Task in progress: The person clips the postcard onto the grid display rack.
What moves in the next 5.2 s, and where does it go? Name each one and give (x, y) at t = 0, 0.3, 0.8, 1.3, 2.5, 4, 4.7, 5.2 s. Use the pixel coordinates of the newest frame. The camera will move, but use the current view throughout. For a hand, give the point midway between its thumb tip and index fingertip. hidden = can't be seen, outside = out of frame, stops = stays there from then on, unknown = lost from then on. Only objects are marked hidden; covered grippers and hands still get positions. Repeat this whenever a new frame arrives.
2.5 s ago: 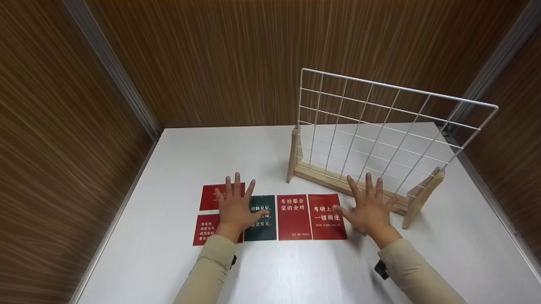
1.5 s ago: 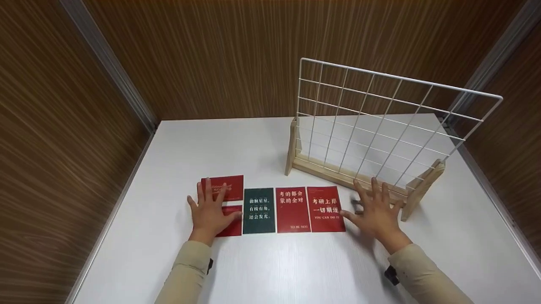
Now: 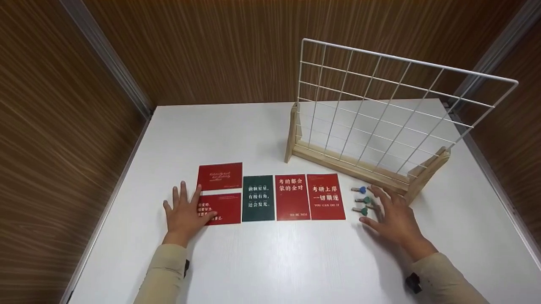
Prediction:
red postcard with four lines of Chinese text: (218, 209) (218, 209) (218, 209) (218, 209) (216, 210) (215, 211) (214, 204) (213, 192)
wooden clip with white heart: hidden hidden (373, 208) (373, 208) (374, 207) (379, 204) (378, 195) (380, 183)
right hand: (370, 201) (374, 203) (379, 204) (379, 203) (378, 205) (384, 205) (382, 195) (384, 184)

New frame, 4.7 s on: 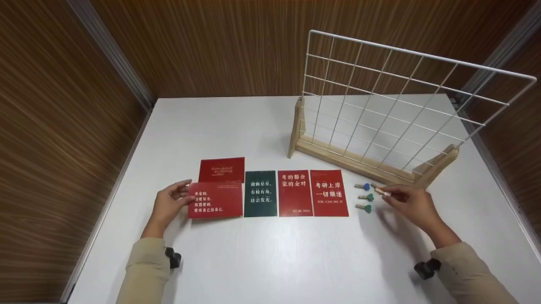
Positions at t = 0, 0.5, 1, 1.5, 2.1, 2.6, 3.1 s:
red postcard with four lines of Chinese text: (216, 199) (215, 187) (216, 179) (222, 169) (238, 160) (253, 154) (265, 144)
wooden clip with white heart: (383, 193) (385, 181) (389, 170) (391, 157) (385, 149) (377, 138) (372, 122)
left hand: (198, 187) (197, 174) (197, 166) (203, 155) (218, 144) (234, 135) (245, 125)
right hand: (387, 192) (389, 182) (393, 171) (394, 160) (387, 150) (381, 139) (379, 123)

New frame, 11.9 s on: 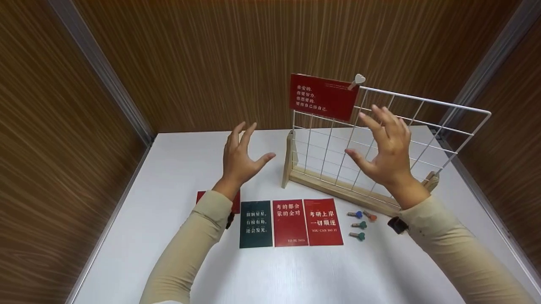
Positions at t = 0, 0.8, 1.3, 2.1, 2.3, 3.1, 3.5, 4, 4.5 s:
left hand: (269, 135) (253, 166) (238, 180) (222, 190) (216, 191) unknown
right hand: (358, 129) (356, 170) (364, 189) (371, 203) (373, 205) (376, 215) stops

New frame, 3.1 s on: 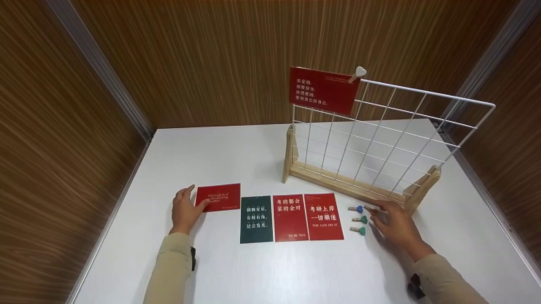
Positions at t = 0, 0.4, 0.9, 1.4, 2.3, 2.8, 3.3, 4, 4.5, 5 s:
red postcard with cursive English text: (217, 198) (217, 198) (217, 198) (217, 200) (217, 205) (215, 207) (216, 207) (215, 211) (212, 208) (210, 203)
wooden clip with orange heart: (369, 209) (369, 209) (369, 209) (369, 210) (370, 208) (369, 209) (368, 209) (368, 209) (369, 203) (368, 197)
right hand: (377, 209) (376, 208) (376, 209) (374, 208) (375, 206) (374, 208) (373, 208) (373, 208) (372, 202) (372, 196)

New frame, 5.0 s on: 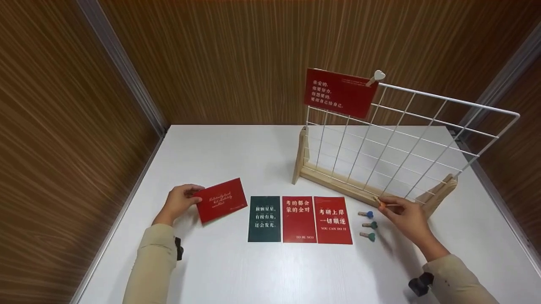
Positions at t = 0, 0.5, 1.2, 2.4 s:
red postcard with cursive English text: (221, 199) (221, 195) (232, 183) (259, 164)
wooden clip with orange heart: (380, 203) (379, 196) (383, 180) (387, 152)
left hand: (207, 192) (207, 185) (218, 171) (246, 149)
right hand: (383, 202) (383, 197) (386, 181) (393, 152)

